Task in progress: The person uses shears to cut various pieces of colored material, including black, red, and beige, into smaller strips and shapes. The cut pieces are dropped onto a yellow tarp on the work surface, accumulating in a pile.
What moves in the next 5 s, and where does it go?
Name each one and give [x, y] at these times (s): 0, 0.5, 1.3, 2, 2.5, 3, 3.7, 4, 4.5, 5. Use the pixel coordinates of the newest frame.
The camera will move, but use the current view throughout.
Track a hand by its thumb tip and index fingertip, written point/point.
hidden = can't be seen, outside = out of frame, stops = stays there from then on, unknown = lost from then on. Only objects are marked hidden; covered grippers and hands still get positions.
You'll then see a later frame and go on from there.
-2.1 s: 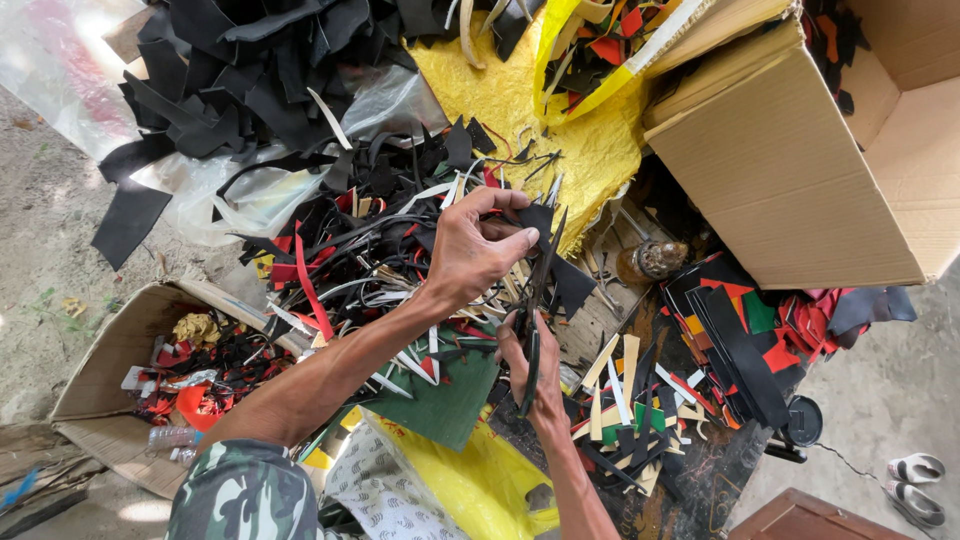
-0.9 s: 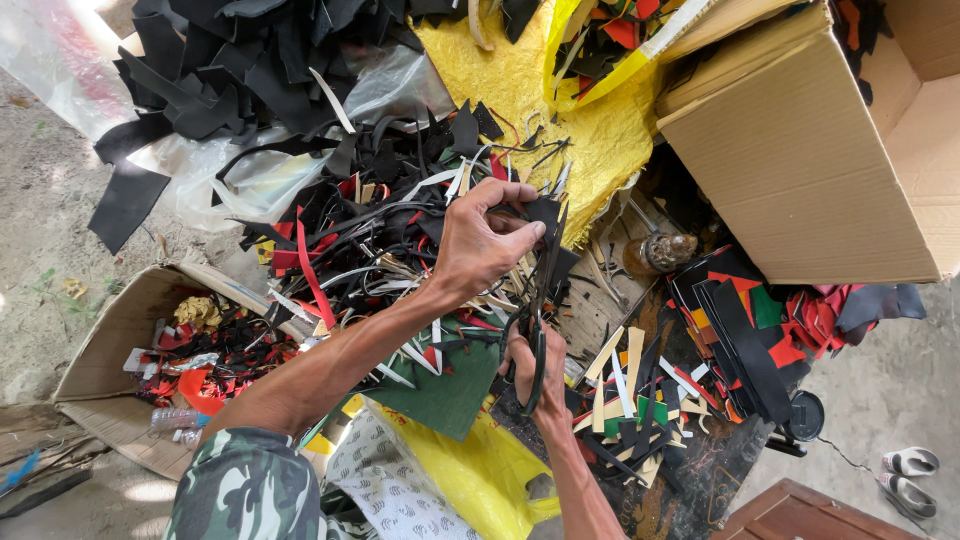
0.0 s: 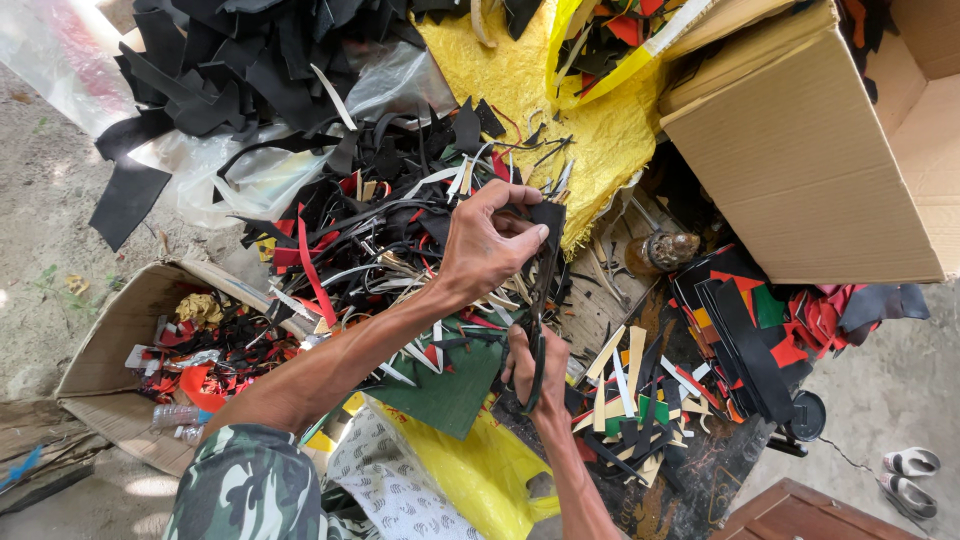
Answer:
large metal shears with black handles: [538, 306] [557, 302] [624, 287] [691, 332] [593, 308] [559, 303] [540, 319] stops
black leather piece: [546, 222] [544, 238] [545, 285] hidden hidden [605, 388] stops
black triangular leather piece: hidden hidden hidden [534, 224] [522, 200] [531, 197] [550, 226] stops
left hand: [543, 232]/[539, 201] [534, 250]/[530, 201] [544, 291]/[539, 294] [512, 250]/[523, 240] [509, 204]/[503, 205] [519, 213]/[518, 170] [542, 243]/[548, 214] [540, 247]/[547, 214] [543, 247]/[548, 210] [536, 234]/[527, 236]
right hand: [516, 325]/[511, 345] [526, 319]/[520, 341] [571, 293]/[575, 299] [628, 330]/[623, 332] [545, 336]/[545, 338] [520, 333]/[517, 342] [499, 353]/[505, 337] [496, 358]/[505, 346] [497, 354]/[506, 349] [504, 343]/[508, 340]

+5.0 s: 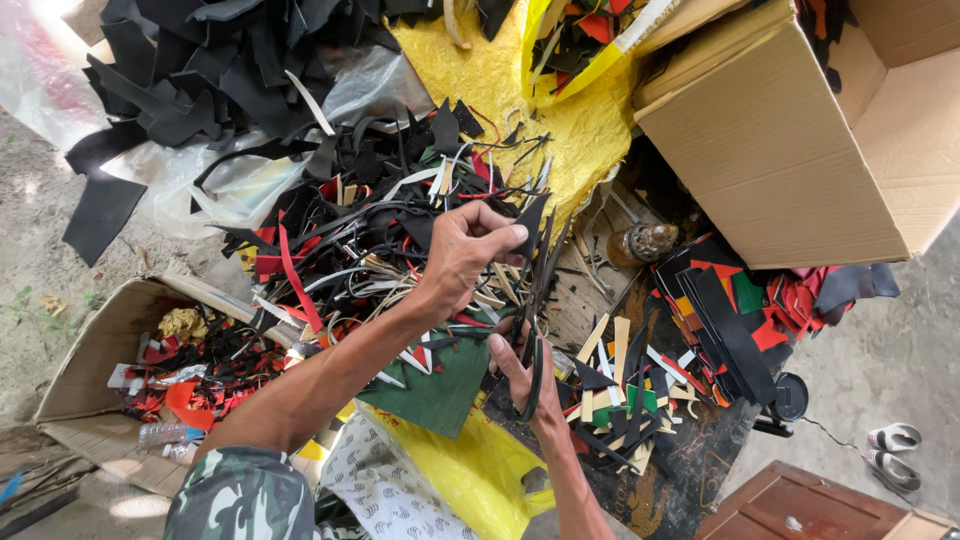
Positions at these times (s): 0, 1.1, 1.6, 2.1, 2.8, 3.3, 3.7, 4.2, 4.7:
large metal shears with black handles: [533, 312] [532, 316] [531, 323] [574, 311] [555, 292] [526, 300] [528, 300] [526, 303] [527, 310]
black triangular leather piece: [530, 222] [538, 259] [539, 268] [519, 255] [522, 218] [538, 189] [539, 197] [539, 202] [537, 212]
left hand: [518, 230]/[510, 232] [527, 272]/[518, 274] [528, 281]/[516, 284] [520, 262]/[526, 247] [518, 230]/[520, 206] [535, 213]/[535, 176] [538, 221]/[538, 188] [536, 228]/[535, 195] [533, 233]/[534, 202]
right hand: [492, 339]/[496, 336] [499, 338]/[506, 350] [509, 341]/[505, 363] [529, 333]/[524, 347] [510, 319]/[512, 327] [488, 334]/[497, 328] [488, 330]/[498, 326] [500, 329]/[502, 336] [508, 336]/[503, 346]

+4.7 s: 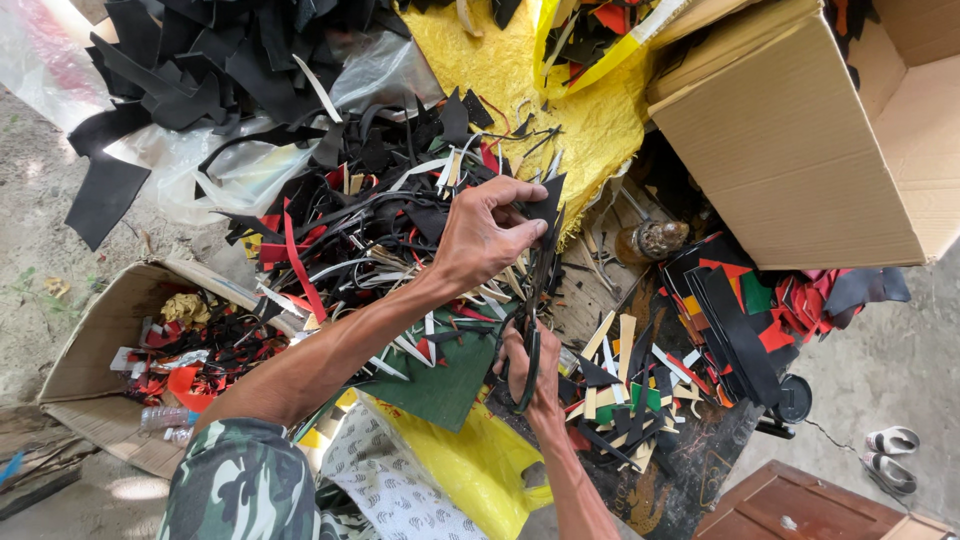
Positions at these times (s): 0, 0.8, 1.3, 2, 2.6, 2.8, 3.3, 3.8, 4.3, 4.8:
large metal shears with black handles: [533, 305] [531, 312] [540, 316] [539, 317] [567, 300] [594, 276] [700, 388] [594, 341] [549, 304] [562, 286]
black triangular leather piece: [546, 206] [547, 214] [554, 244] [553, 248] [531, 252] [537, 278] [629, 409] stops
small black leather piece: [430, 222] [430, 222] [430, 222] [430, 222] [430, 222] [430, 222] [430, 222] [443, 203] [501, 183] [507, 204]
left hand: [542, 226]/[544, 195] [544, 231]/[543, 210] [546, 263]/[556, 231] [543, 269]/[554, 237] [514, 257]/[519, 224] [522, 280]/[532, 250] [446, 189]/[454, 173] [427, 197]/[434, 185] [485, 183]/[482, 173] [510, 214]/[510, 203]
right hand: [512, 330]/[507, 340] [509, 335]/[505, 355] [513, 324]/[515, 338] [513, 330]/[510, 351] [535, 314]/[525, 333] [556, 297]/[547, 307] [668, 402]/[684, 413] [564, 354]/[568, 359] [513, 327]/[515, 329] [526, 306]/[520, 320]

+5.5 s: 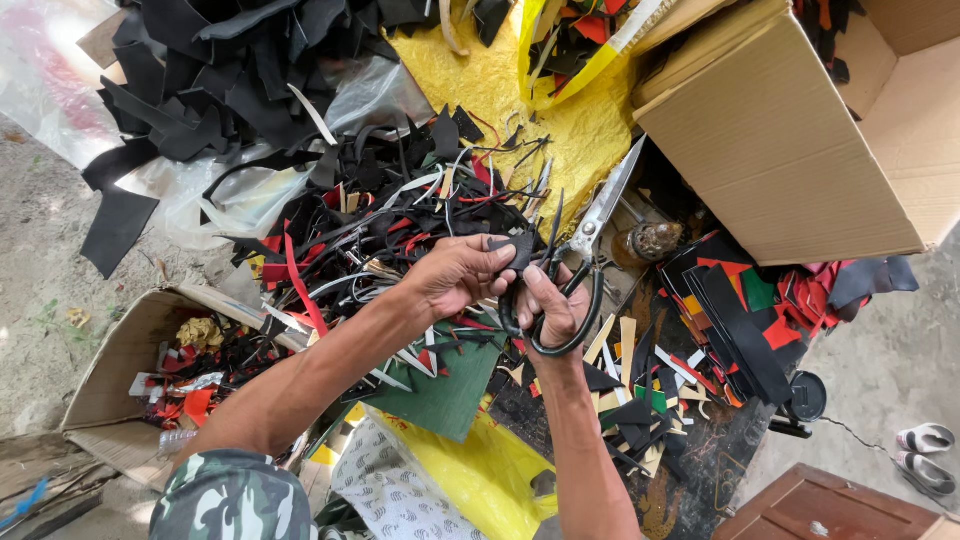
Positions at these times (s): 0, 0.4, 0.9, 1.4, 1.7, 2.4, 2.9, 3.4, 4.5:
large metal shears with black handles: [581, 249] [562, 273] [515, 306] [524, 298] [520, 298] [524, 301] [580, 262] [543, 306] [532, 317]
small black leather piece: [511, 249] [500, 218] [503, 196] [511, 210] [508, 207] [504, 210] [517, 260] [517, 232] [520, 229]
left hand: [507, 248]/[515, 245] [510, 232]/[496, 200] [517, 210]/[505, 185] [523, 222]/[512, 203] [519, 217]/[508, 201] [510, 221]/[500, 209] [522, 282]/[522, 275] [516, 234]/[516, 215] [526, 241]/[527, 214]
right hand: [533, 272]/[531, 277] [528, 295]/[521, 306] [483, 339]/[486, 338] [501, 331]/[500, 336] [495, 336]/[497, 340] [499, 329]/[500, 355] [537, 283]/[535, 288] [512, 330]/[511, 334] [511, 354]/[513, 359]

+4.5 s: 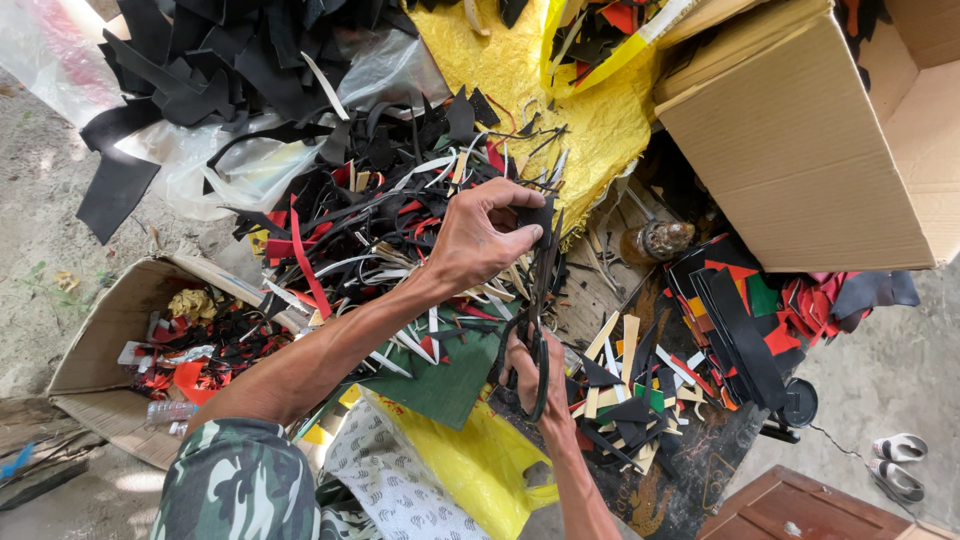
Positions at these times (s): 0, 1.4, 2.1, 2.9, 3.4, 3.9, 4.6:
large metal shears with black handles: [537, 309] [545, 320] [592, 266] [599, 268] [599, 263] [580, 271] [599, 265]
small black leather piece: [535, 219] [546, 258] [532, 280] [527, 296] [531, 296] [522, 307] [537, 260]
left hand: [539, 231]/[541, 204] [546, 267]/[555, 241] [523, 280]/[532, 247] [523, 273]/[527, 255] [531, 286]/[533, 261] [510, 288]/[518, 284] [532, 267]/[536, 245]
right hand: [514, 344]/[515, 350] [521, 327]/[518, 350] [546, 292]/[545, 295] [543, 300]/[543, 296] [547, 299]/[545, 291] [532, 301]/[532, 296] [548, 281]/[546, 287]

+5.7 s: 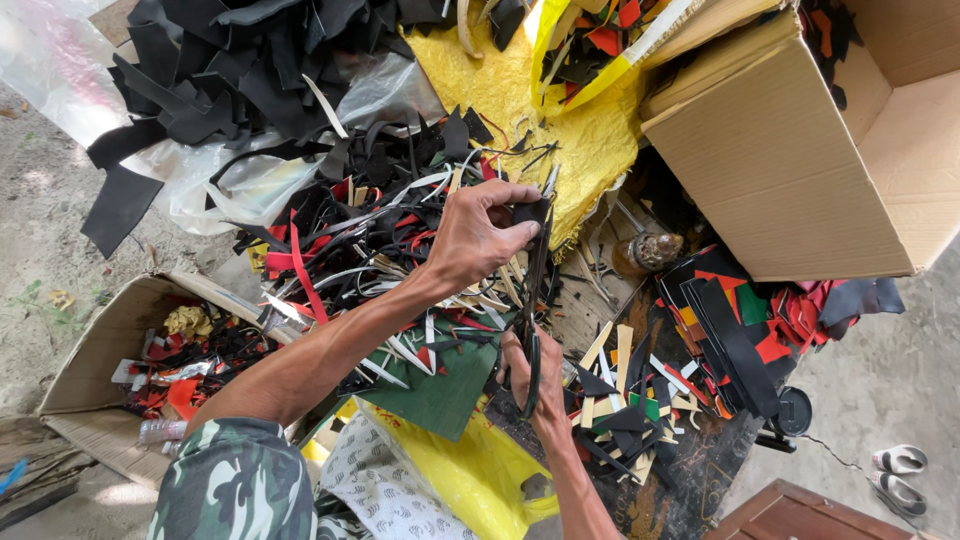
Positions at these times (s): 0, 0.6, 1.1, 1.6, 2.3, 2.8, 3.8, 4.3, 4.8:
large metal shears with black handles: [530, 305] [528, 307] [522, 321] [519, 321] [525, 321] [526, 321] [589, 272] [652, 412] [653, 366]
small black leather piece: [528, 214] [525, 218] [524, 230] [517, 235] [522, 251] [528, 250] [529, 280] [623, 435] [623, 435]
left hand: [535, 228]/[538, 197] [532, 231]/[534, 199] [527, 243]/[531, 214] [524, 245]/[531, 215] [525, 263]/[533, 231] [529, 266]/[536, 234] [515, 269]/[520, 244] [423, 182]/[423, 164] [434, 322]/[463, 245]
right hand: [510, 336]/[507, 348] [509, 336]/[507, 356] [502, 348]/[498, 365] [499, 345]/[497, 363] [508, 343]/[503, 358] [507, 345]/[503, 365] [545, 298]/[542, 299] [639, 433]/[653, 440] [630, 386]/[641, 396]

